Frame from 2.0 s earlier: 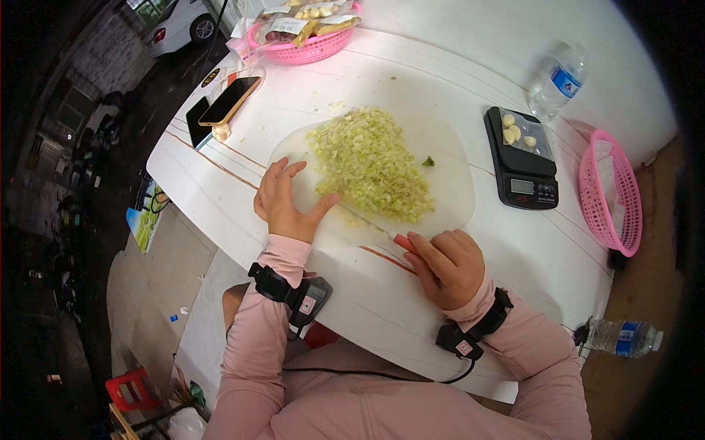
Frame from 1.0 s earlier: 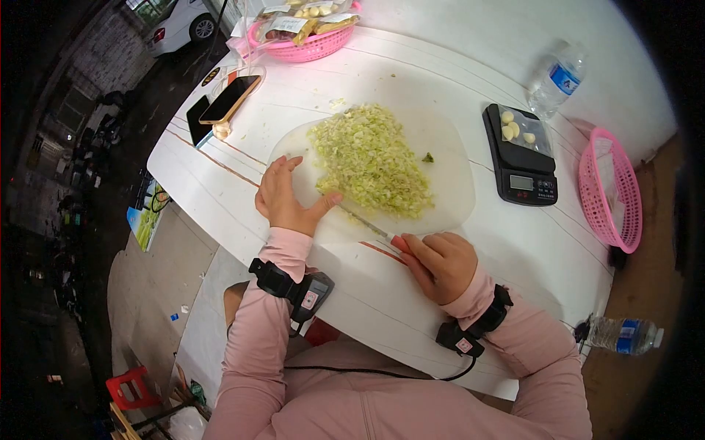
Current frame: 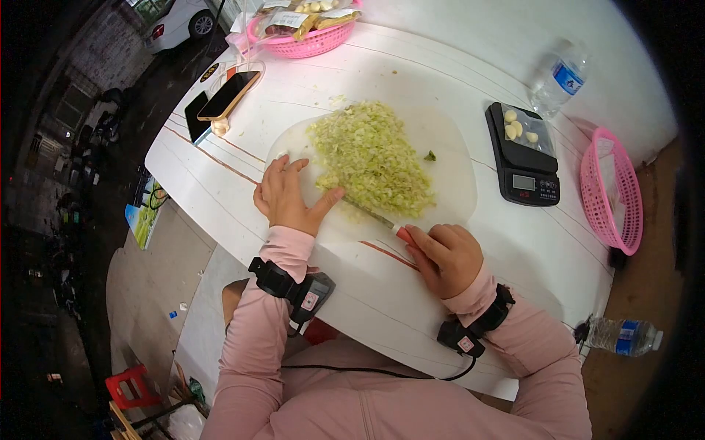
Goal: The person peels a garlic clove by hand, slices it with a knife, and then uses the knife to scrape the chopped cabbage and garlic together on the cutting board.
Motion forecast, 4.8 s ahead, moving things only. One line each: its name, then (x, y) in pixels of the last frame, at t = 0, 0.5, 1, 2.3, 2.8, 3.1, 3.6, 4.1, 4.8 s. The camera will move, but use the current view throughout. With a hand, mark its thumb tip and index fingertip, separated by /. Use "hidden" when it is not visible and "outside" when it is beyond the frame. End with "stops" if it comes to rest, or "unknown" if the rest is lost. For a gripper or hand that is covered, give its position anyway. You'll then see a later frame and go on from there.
knife with orange handle: (393, 227) (396, 223) (395, 226) (393, 232) (400, 218) (393, 226) (388, 221) (380, 240) (401, 215)
minced garlic: (351, 211) (351, 211) (351, 211) (351, 211) (330, 184) (330, 184) hidden hidden hidden
left hand: (343, 195)/(303, 163) (342, 193)/(303, 161) (343, 194)/(303, 160) (309, 174)/(286, 155) (258, 171)/(272, 153) (256, 170)/(271, 153) (259, 169)/(275, 152) (254, 171)/(275, 154) (276, 168)/(283, 158)
right hand: (412, 248)/(411, 231) (420, 243)/(414, 223) (416, 246)/(414, 230) (413, 251)/(412, 233) (417, 242)/(420, 226) (411, 246)/(412, 229) (403, 245)/(406, 227) (402, 256)/(400, 240) (418, 239)/(417, 218)

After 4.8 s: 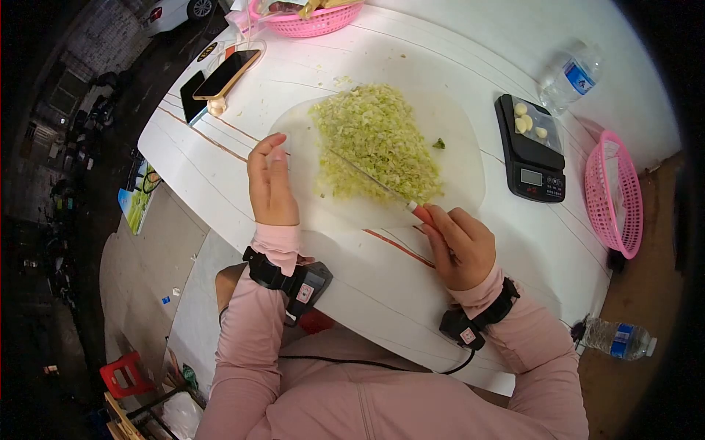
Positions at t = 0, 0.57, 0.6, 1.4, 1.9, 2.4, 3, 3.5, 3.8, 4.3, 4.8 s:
knife with orange handle: (410, 203) (400, 215) (400, 215) (402, 214) (404, 211) (413, 203) (395, 224) (384, 235) (382, 218) (371, 205) (378, 202)
left hand: (277, 150)/(284, 139) (338, 172)/(301, 141) (339, 172)/(301, 141) (347, 173)/(300, 138) (347, 172)/(302, 138) (293, 150)/(293, 141) (245, 160)/(273, 142) (242, 160)/(271, 144) (239, 163)/(268, 145) (239, 165)/(269, 150) (248, 161)/(276, 151)
right hand: (426, 230)/(427, 208) (421, 237)/(418, 217) (421, 237)/(417, 217) (422, 237)/(419, 217) (419, 233)/(423, 218) (428, 229)/(428, 210) (413, 245)/(415, 225) (409, 254)/(405, 232) (403, 245)/(400, 224) (387, 237)/(385, 212) (396, 225)/(396, 205)

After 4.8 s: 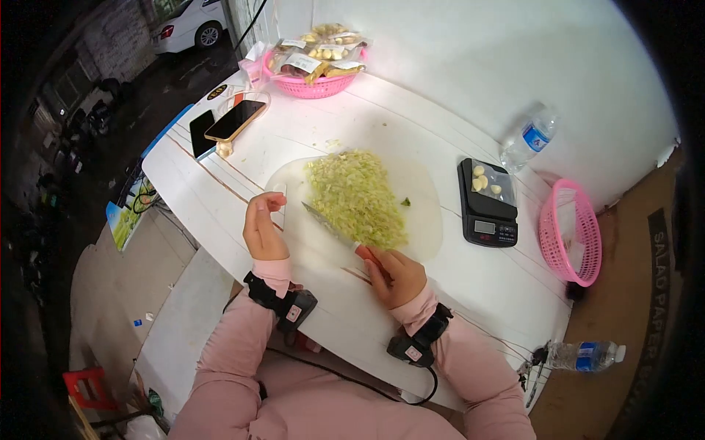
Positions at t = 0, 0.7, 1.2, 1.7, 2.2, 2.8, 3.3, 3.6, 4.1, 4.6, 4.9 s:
knife with orange handle: (355, 245) (323, 260) (341, 247) (341, 257) (340, 259) (368, 252) (372, 259) (395, 252) (375, 262) (373, 262) (388, 248)
left hand: (257, 203)/(278, 198) (247, 208)/(263, 194) (247, 205)/(264, 191) (248, 201)/(267, 188) (256, 195)/(273, 186) (250, 190)/(268, 181) (243, 190)/(263, 183) (248, 188)/(266, 183) (250, 193)/(263, 183) (265, 123)/(271, 116) (264, 121)/(270, 119)
right hand: (368, 264)/(368, 248) (338, 280)/(337, 261) (353, 268)/(358, 251) (357, 276)/(355, 259) (358, 277)/(358, 260) (382, 270)/(386, 257) (392, 271)/(397, 262) (413, 261)/(418, 256) (396, 270)/(399, 266) (393, 268)/(398, 261) (406, 258)/(411, 251)

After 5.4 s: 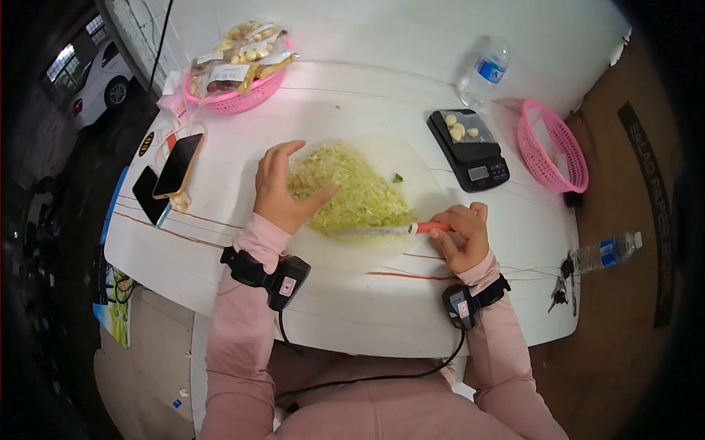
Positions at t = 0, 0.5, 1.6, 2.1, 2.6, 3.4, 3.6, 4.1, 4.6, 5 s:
left hand: (322, 180)/(300, 146) (346, 234)/(314, 148) unknown
right hand: (433, 234)/(435, 226) (426, 238)/(428, 228) (417, 237)/(417, 228) (420, 237)/(421, 226) stops

